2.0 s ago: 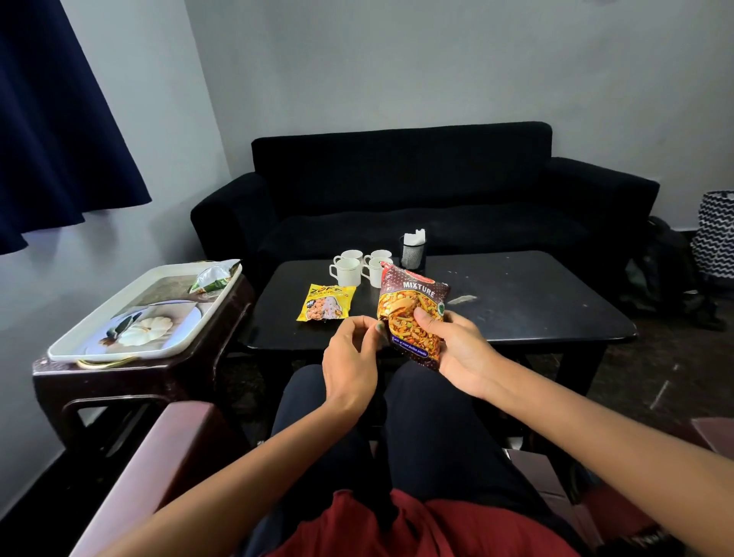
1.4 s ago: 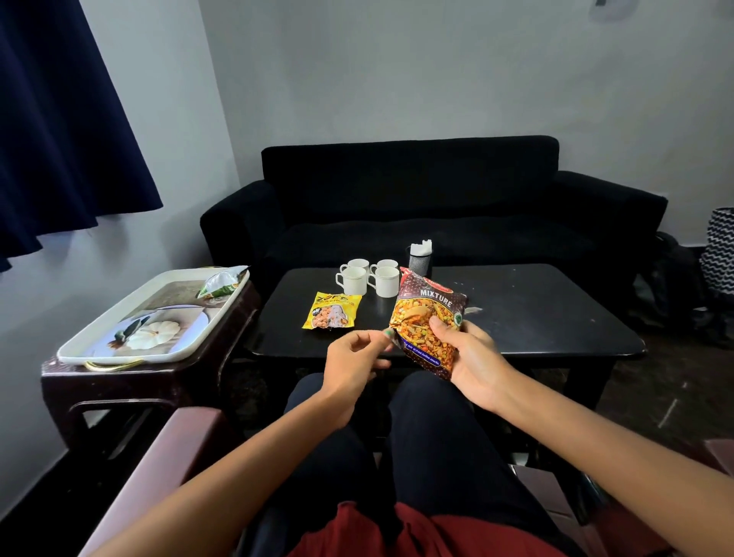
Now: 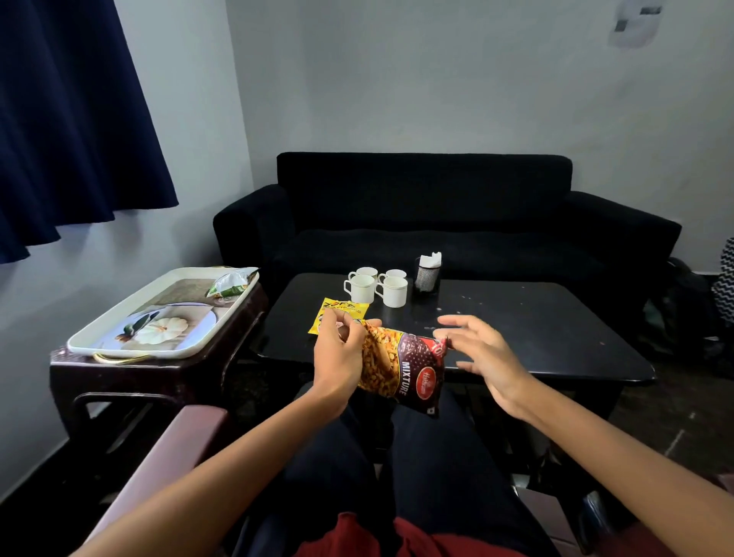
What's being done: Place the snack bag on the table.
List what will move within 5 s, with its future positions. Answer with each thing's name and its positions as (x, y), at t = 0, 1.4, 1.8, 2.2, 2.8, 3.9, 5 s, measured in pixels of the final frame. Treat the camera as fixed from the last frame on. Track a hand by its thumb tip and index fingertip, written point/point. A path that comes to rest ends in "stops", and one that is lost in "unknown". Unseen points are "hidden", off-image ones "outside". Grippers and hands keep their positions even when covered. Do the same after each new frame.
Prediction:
maroon Mixture snack bag: (398, 366) (423, 380) (395, 332) (395, 322) (399, 330) (384, 315) hidden
left hand: (355, 318)/(357, 325) (425, 398)/(421, 375) (399, 332)/(397, 336) (394, 315)/(394, 325) (369, 332)/(352, 315) (360, 332)/(345, 306) (229, 324)/(213, 320)
right hand: (438, 331)/(434, 320) (428, 329)/(426, 324) (437, 325)/(440, 306) (406, 335)/(413, 320) (406, 334)/(413, 331) (373, 327)/(385, 308) (235, 285)/(232, 269)

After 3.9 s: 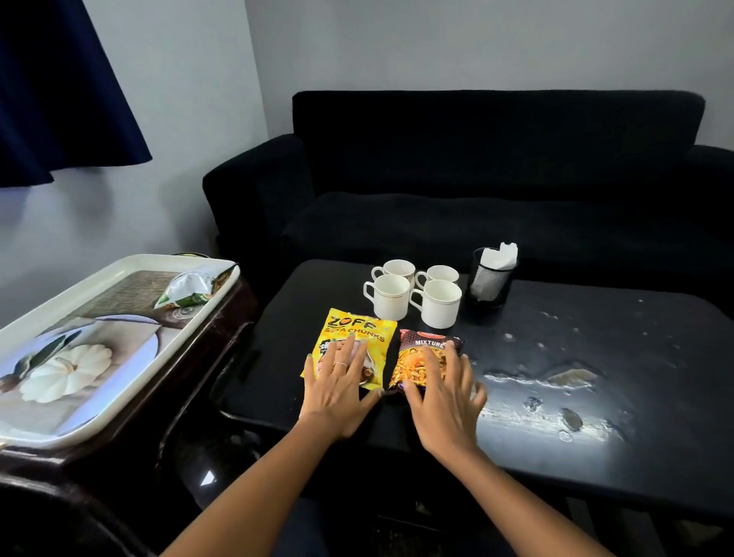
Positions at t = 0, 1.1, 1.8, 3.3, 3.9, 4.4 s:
green snack bag: (193, 287) (187, 288) (178, 296) (311, 309) (348, 330) (485, 360)
left hand: (383, 383)/(362, 334) (164, 372)/(145, 359) (155, 375)/(140, 360) (293, 295)/(296, 314) (315, 321)/(327, 336) (342, 376)/(350, 392)
right hand: (405, 376)/(426, 342) (182, 301)/(183, 271) (175, 304)/(170, 270) (296, 325)/(300, 318) (335, 346)/(341, 335) (481, 357)/(485, 372)

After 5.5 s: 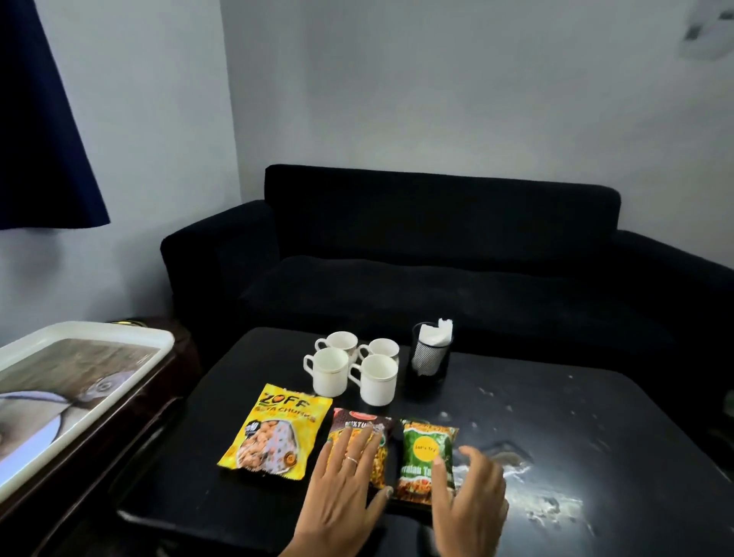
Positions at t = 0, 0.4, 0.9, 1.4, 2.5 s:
green snack bag: (425, 462) (426, 457) (419, 444) stops
left hand: (394, 492)/(378, 460) (390, 459)/(378, 436) (386, 467)/(374, 433) (381, 457)/(374, 423) (379, 486)/(376, 440)
right hand: (436, 457)/(455, 453) (401, 484)/(413, 455) (397, 468)/(410, 448) (405, 458)/(415, 437) (399, 471)/(407, 438)

